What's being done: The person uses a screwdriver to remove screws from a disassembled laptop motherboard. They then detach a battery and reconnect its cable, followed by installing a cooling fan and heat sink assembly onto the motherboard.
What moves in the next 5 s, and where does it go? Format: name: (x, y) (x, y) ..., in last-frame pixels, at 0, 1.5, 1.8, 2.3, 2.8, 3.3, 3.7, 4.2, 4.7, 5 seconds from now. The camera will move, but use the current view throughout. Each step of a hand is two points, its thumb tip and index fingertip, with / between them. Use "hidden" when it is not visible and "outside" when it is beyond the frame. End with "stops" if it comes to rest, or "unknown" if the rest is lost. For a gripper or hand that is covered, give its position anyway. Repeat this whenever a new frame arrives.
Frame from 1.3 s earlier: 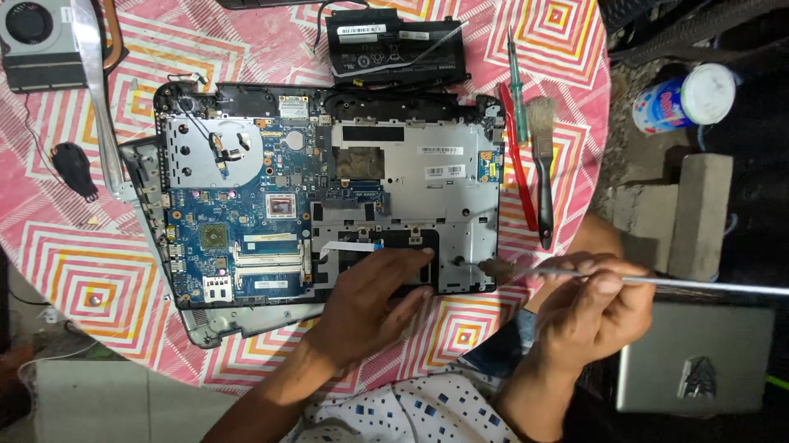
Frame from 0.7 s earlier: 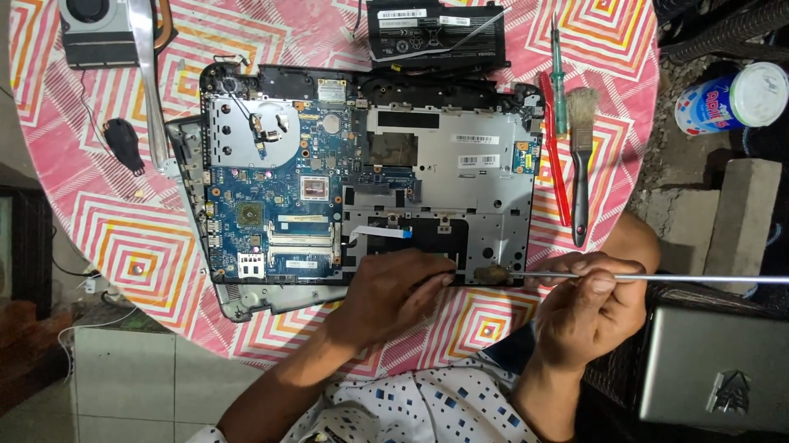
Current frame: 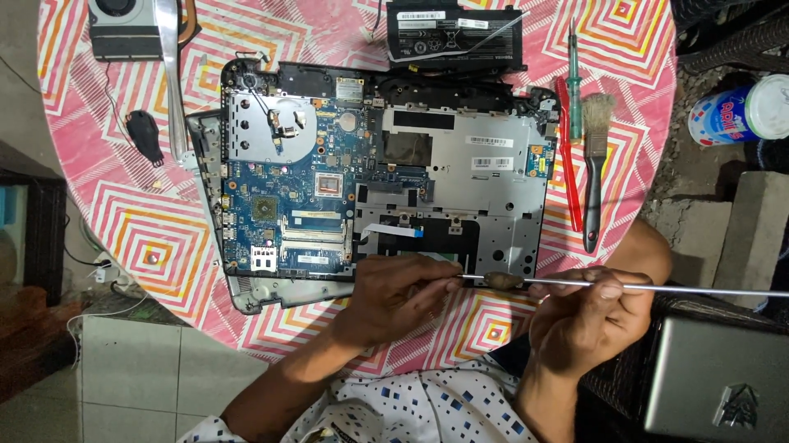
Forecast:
long screwdriver with blue and white handle: (629, 287) (692, 307) outside (754, 157) (729, 136) (723, 134) (726, 139) (734, 143) (735, 148) (745, 143)
left hand: (454, 287)/(459, 272) (476, 293)/(474, 230) (510, 189)/(516, 164) (534, 176)/(541, 148) stops
right hand: (615, 285)/(595, 286) (643, 300)/(613, 286) outside/(759, 196) (727, 150)/(698, 158) (674, 135)/(646, 144) (654, 135)/(629, 145) (655, 140)/(633, 148) (643, 147)/(623, 153) (630, 149)/(615, 157) (672, 144)/(641, 152)

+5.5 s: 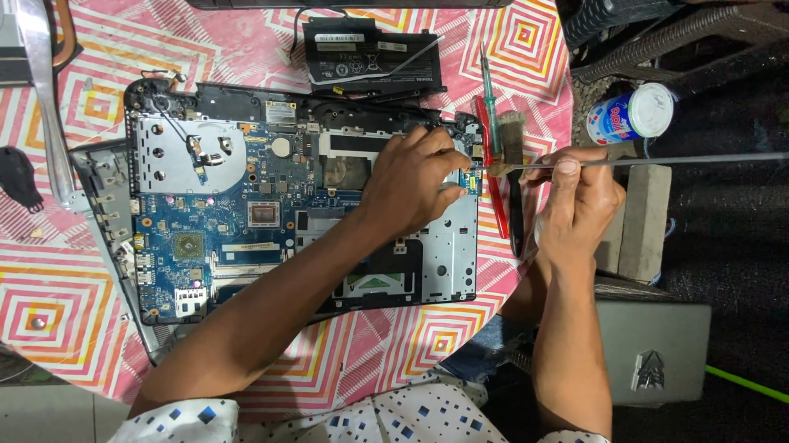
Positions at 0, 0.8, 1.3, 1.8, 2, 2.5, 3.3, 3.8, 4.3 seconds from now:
long screwdriver with blue and white handle: (629, 161) (626, 156) (627, 154) (624, 158) (623, 163) (626, 165) (627, 145) (626, 144) (626, 136)
left hand: (457, 192)/(462, 167) (457, 190)/(462, 163) (459, 190)/(464, 164) (455, 180)/(456, 185) (454, 181)/(446, 193) (452, 185)/(451, 186) (458, 189)/(461, 170) stops
right hand: (571, 160)/(548, 169) (585, 155)/(553, 161) (583, 153)/(555, 158) (593, 156)/(562, 158) (590, 160)/(560, 162) (556, 167)/(528, 168) (557, 151)/(536, 160) (552, 152)/(531, 162) (532, 149)/(529, 168)

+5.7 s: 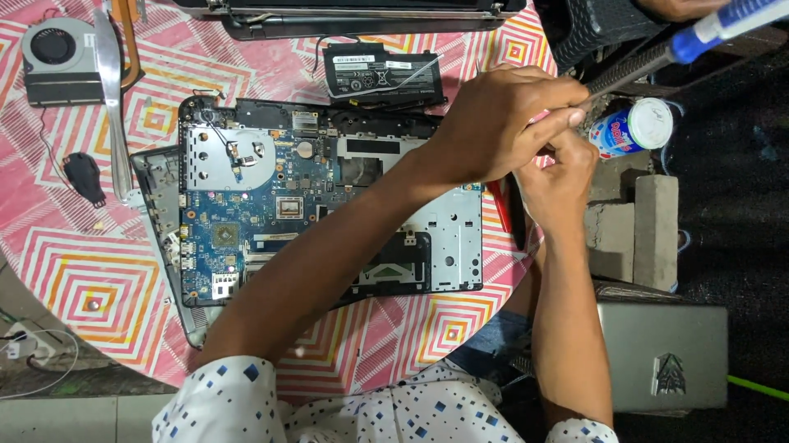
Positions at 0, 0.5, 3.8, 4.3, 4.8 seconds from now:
left hand: (576, 114)/(578, 105) (580, 122)/(603, 94) (367, 218)/(377, 196) stops
right hand: (525, 138)/(540, 154) (538, 154)/(549, 177) unknown

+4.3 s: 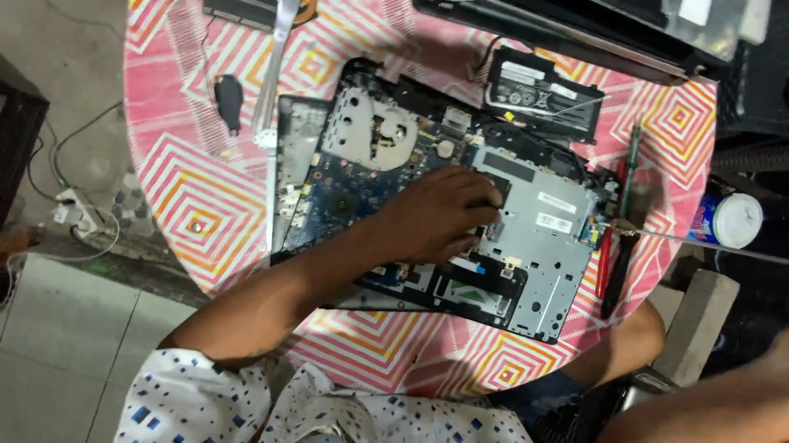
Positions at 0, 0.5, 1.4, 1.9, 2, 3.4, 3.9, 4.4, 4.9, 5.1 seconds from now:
long screwdriver with blue and white handle: hidden hidden (476, 359) (454, 350) (447, 352) stops
black laptop battery with white labels: (544, 96) (544, 96) (544, 96) (544, 96) (544, 96) (539, 85) (535, 97) (532, 94) (557, 82) (597, 67)
open laptop chassis with blue motherboard: (446, 207) (446, 207) (446, 207) (446, 207) (446, 207) (417, 205) (414, 211) (416, 214) stops
left hand: (476, 239)/(495, 221) (477, 234)/(493, 218) (479, 237)/(486, 219) (481, 233)/(496, 210) (454, 214)/(473, 185) (355, 119)/(350, 71) (345, 119)/(343, 70) (355, 123)/(354, 85) (358, 124)/(360, 86) (361, 127)/(361, 91)

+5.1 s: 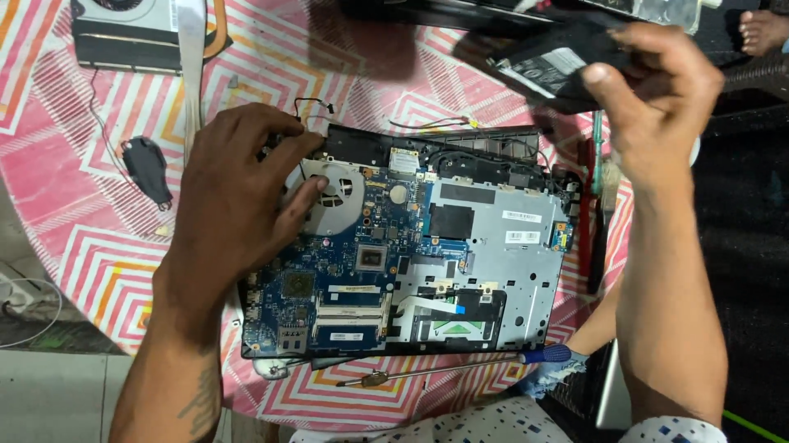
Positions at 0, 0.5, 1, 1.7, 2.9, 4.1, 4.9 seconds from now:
black laptop battery with white labels: (567, 64) (500, 216) (490, 208) (481, 207) (490, 208) stops
right hand: (587, 64)/(611, 37) (488, 202)/(482, 170) (486, 192)/(487, 164) (454, 172)/(447, 156) (476, 243)/(486, 186) (489, 242)/(485, 204) (581, 247)/(585, 239)

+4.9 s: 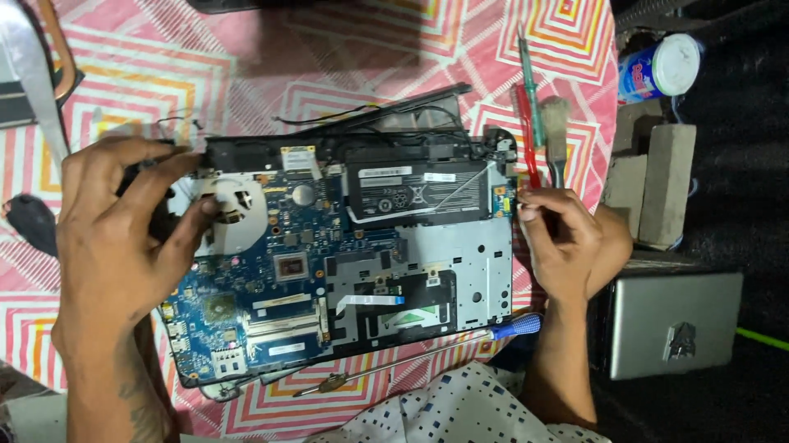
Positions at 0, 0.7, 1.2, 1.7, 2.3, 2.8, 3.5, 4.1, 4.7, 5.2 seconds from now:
black laptop battery with white labels: (418, 191) (418, 191) (418, 191) (398, 190) (381, 207) (383, 200) (387, 202) stops
open laptop chassis with blue motherboard: (335, 252) (346, 248) (327, 253) (300, 264) (288, 273) (279, 271) (275, 267) (301, 255) (301, 252) (296, 257)
left hand: (212, 198)/(191, 154) (210, 192)/(190, 159) (203, 193)/(178, 159) (194, 207)/(168, 170) (206, 210)/(173, 173) (206, 209)/(173, 174) (206, 210)/(169, 175) (197, 204)/(168, 169) (197, 198)/(171, 166) (193, 199)/(165, 174)
right hand: (523, 209)/(525, 200) (499, 218)/(492, 208) (489, 206)/(487, 200) (325, 182)/(318, 164) (320, 197)/(319, 182) (330, 186)/(335, 183) (333, 185)/(334, 183) (335, 186)/(339, 187) (330, 189)/(330, 186) (327, 188)/(333, 187)

